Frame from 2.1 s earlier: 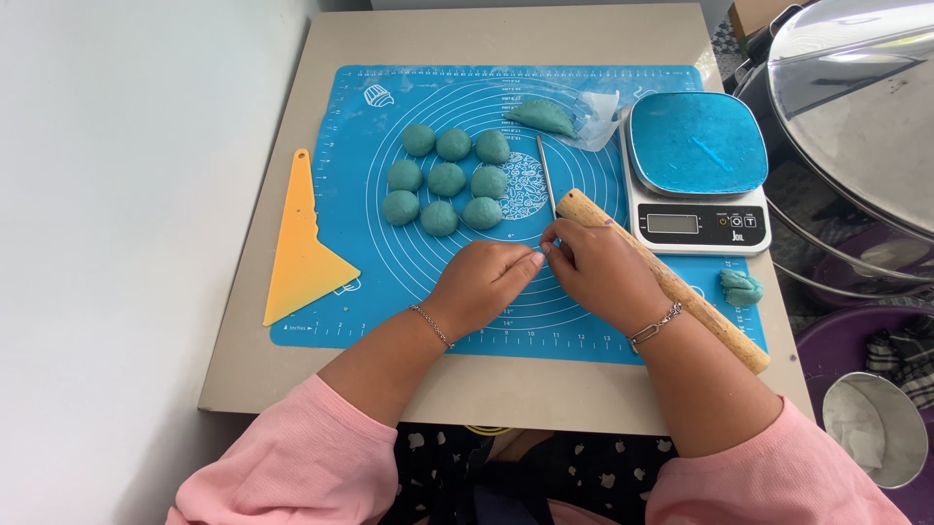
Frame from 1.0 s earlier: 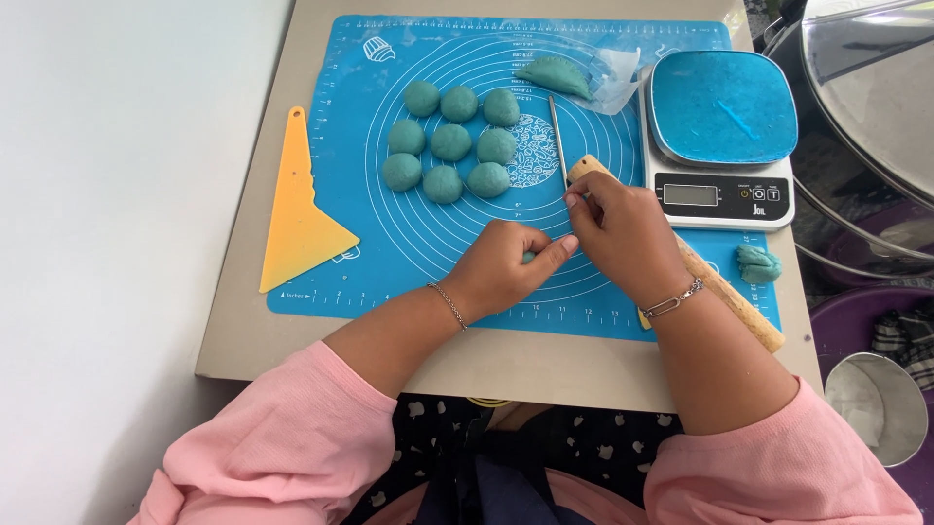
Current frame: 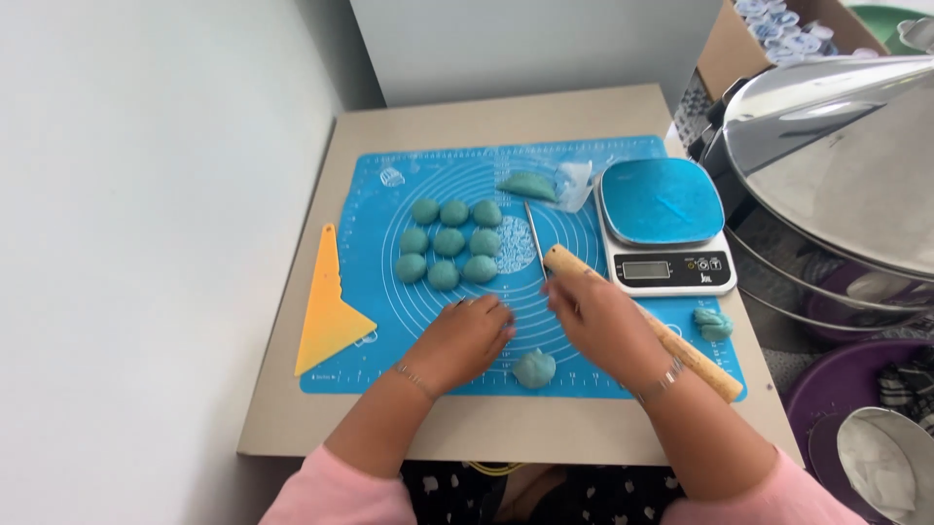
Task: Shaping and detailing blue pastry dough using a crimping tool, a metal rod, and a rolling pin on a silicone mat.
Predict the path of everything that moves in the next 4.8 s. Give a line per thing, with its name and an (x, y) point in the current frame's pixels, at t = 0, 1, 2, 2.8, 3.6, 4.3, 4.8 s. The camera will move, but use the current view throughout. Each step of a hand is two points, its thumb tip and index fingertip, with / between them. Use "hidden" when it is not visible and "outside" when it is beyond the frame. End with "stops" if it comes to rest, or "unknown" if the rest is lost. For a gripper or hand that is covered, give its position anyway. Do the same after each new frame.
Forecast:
blue dough piece: (534, 369) (517, 379) (513, 381) (519, 379) (509, 373) (494, 390) (494, 390)
wooden rolling pin: (647, 322) (647, 322) (647, 322) (647, 322) (636, 323) (497, 380) (509, 377)
left hand: (513, 329)/(509, 324) (514, 395)/(503, 362) (496, 382)/(513, 365) (501, 389)/(509, 356) (526, 383)/(514, 348) (435, 376)/(439, 350) (478, 344)/(454, 296)
right hand: (550, 292)/(545, 288) (543, 412)/(532, 368) (524, 397)/(513, 352) (584, 390)/(580, 345) (670, 362)/(672, 325) (562, 393)/(539, 360) (547, 344)/(565, 299)

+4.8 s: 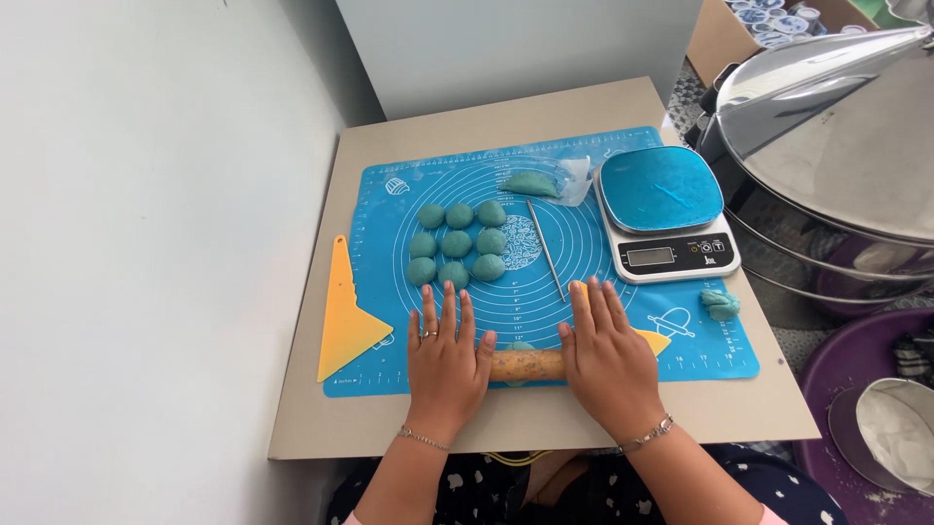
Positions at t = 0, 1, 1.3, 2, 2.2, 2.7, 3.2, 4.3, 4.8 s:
wooden rolling pin: (525, 365) (524, 352) (521, 344) (518, 331) (516, 327) (519, 375) (516, 328) (516, 361) (514, 341)
left hand: (493, 335)/(467, 291) (485, 317)/(457, 284) (481, 311)/(450, 280) (479, 289)/(444, 257) (479, 283)/(446, 249) (480, 361)/(451, 326) (474, 283)/(444, 249) (471, 345)/(444, 306) (468, 312)/(442, 278)
right hand: (560, 330)/(573, 286) (564, 310)/(578, 270) (559, 296)/(575, 255) (555, 279)/(570, 235) (551, 276)/(567, 231) (559, 350)/(570, 305) (554, 283)/(562, 234) (556, 338)/(563, 291) (554, 306)/(566, 261)

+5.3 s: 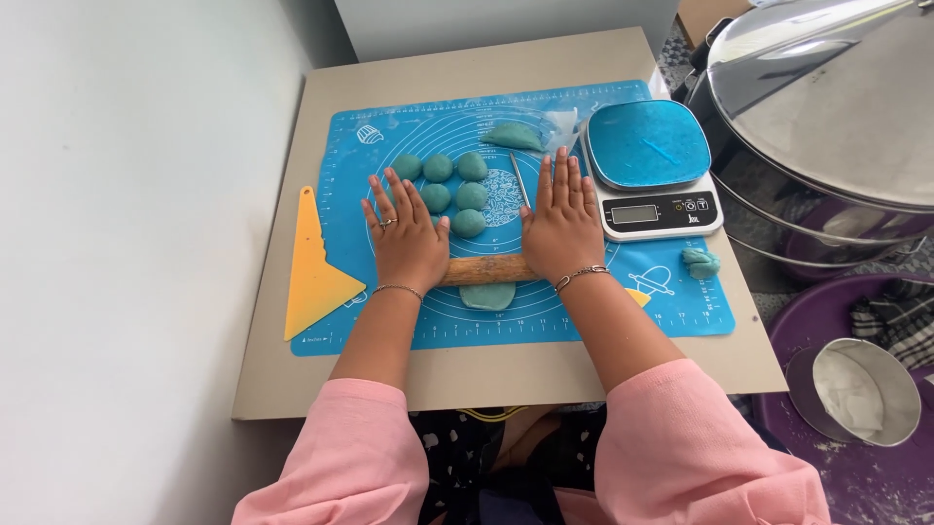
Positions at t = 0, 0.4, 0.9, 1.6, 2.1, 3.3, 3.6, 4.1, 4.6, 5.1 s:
wooden rolling pin: (487, 268) (489, 288) (491, 325) (486, 270) (487, 277) (487, 271) (486, 260) (486, 292) (484, 337) (486, 276)
left hand: (444, 216)/(406, 181) (447, 255)/(414, 212) (446, 314)/(419, 272) (445, 220)/(413, 180) (445, 237)/(415, 195) (442, 221)/(407, 181) (441, 201)/(406, 162) (444, 261)/(415, 221) (444, 347)/(410, 307) (447, 235)/(409, 204)
right hand: (524, 206)/(546, 160) (522, 244)/(540, 194) (532, 307)/(546, 257) (519, 216)/(538, 168) (516, 230)/(534, 182) (524, 217)/(541, 171) (522, 197)/(539, 151) (518, 255)/(531, 210) (527, 346)/(539, 297) (518, 229)/(537, 183)

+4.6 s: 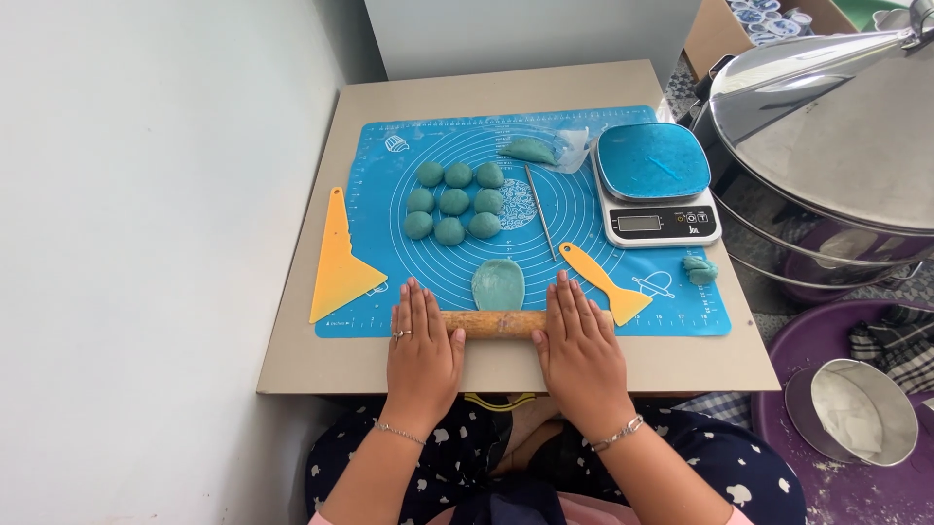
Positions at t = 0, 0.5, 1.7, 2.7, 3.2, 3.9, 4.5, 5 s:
wooden rolling pin: (498, 324) (500, 272) (499, 313) (499, 251) (501, 285) (504, 296) (501, 251) (501, 264)
left hand: (460, 331)/(430, 294) (467, 232)/(433, 203) (465, 315)/(435, 283) (465, 198)/(431, 163) (467, 271)/(449, 244) (475, 289)/(444, 258) (465, 201)/(433, 168) (470, 228)/(439, 187)
right hand: (537, 332)/(550, 289) (533, 230)/(551, 189) (536, 309)/(552, 274) (524, 187)/(544, 149) (534, 257)/(546, 217) (533, 278)/(550, 244) (530, 187)/(552, 148) (528, 215)/(549, 176)

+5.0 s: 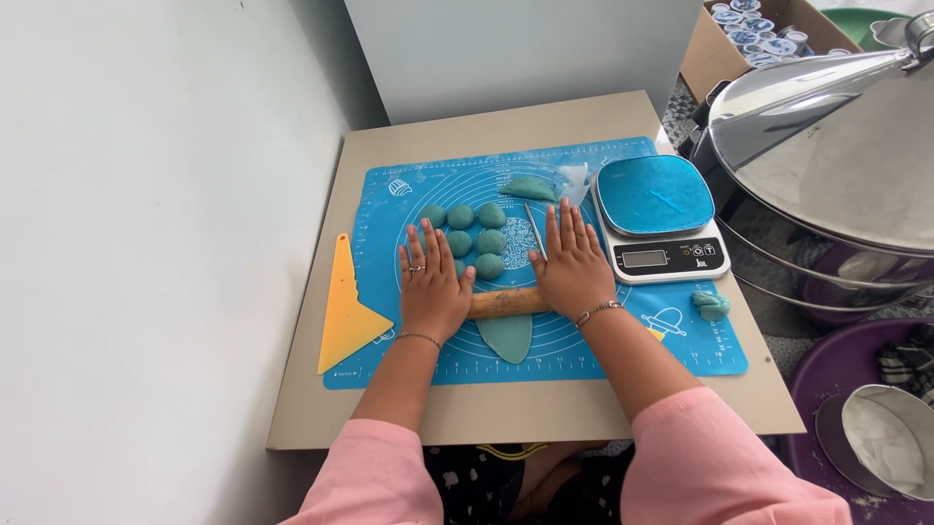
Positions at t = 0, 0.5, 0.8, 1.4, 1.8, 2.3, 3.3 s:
wooden rolling pin: (506, 302) (511, 350) (511, 361) (505, 306) (507, 319) (507, 335) (506, 329)
left hand: (473, 267)/(441, 229) (474, 361)/(448, 322) (477, 385)/(443, 340) (470, 274)/(436, 245) (470, 296)/(441, 265) (474, 332)/(441, 301) (474, 323)/(444, 289)
right hand: (530, 251)/(550, 212) (550, 349)/(563, 308) (550, 371)/(566, 321) (535, 264)/(552, 231) (536, 289)/(551, 260) (535, 324)/(551, 284) (532, 310)/(540, 270)

